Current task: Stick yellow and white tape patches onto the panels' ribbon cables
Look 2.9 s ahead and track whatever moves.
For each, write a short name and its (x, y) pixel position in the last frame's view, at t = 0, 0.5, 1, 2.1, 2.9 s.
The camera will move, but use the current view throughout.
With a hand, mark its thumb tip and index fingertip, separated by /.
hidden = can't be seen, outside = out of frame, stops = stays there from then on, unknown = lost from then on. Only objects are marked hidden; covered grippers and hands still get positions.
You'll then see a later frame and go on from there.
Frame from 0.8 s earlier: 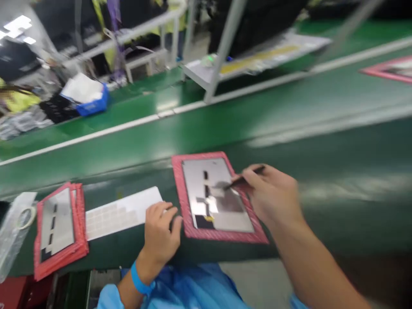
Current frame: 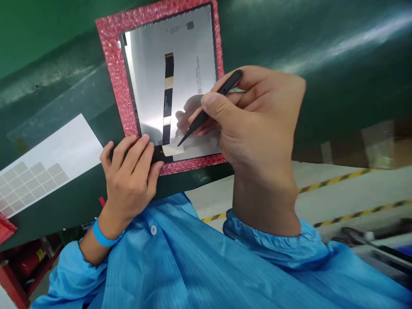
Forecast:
left hand: (158, 162)/(156, 146) (162, 163)/(160, 145) (162, 163)/(162, 145) (156, 166)/(171, 150) (157, 164)/(169, 155)
right hand: (195, 98)/(208, 104) (201, 101)/(207, 109) (191, 99)/(206, 112) (194, 98)/(209, 114) (194, 101)/(210, 112)

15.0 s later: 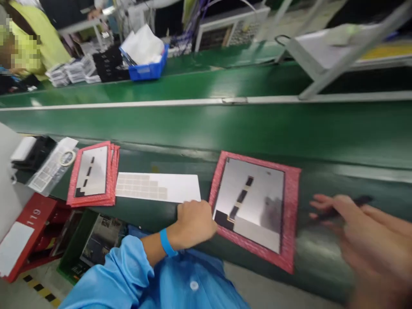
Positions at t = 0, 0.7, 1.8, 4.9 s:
black tweezers: hidden (188, 178) (181, 155) hidden
left hand: (212, 223)/(208, 219) (178, 192)/(181, 195) (166, 179)/(167, 164) (220, 243)/(214, 227)

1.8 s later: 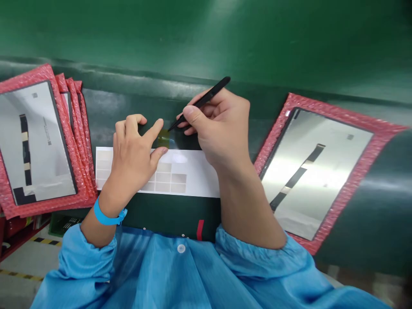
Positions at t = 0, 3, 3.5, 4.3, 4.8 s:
black tweezers: (198, 104) hidden hidden outside (375, 178)
yellow tape patch: (164, 136) hidden hidden (362, 187) (325, 198)
left hand: (160, 148)/(161, 122) (234, 224)/(224, 203) (232, 225)/(224, 204) (236, 205)/(242, 196) (278, 210)/(284, 202)

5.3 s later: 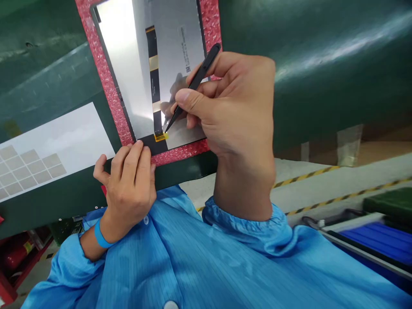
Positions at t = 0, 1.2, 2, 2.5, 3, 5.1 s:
black tweezers: (192, 88) (197, 86) (198, 84) (199, 83) (209, 90) hidden
left hand: (149, 165)/(152, 149) (151, 163)/(153, 147) (153, 162)/(154, 141) (157, 162)/(161, 136) (159, 163)/(159, 138) unknown
right hand: (166, 93)/(190, 88) (175, 96)/(187, 87) (176, 94)/(189, 86) (176, 95)/(188, 86) (184, 86)/(206, 89) unknown

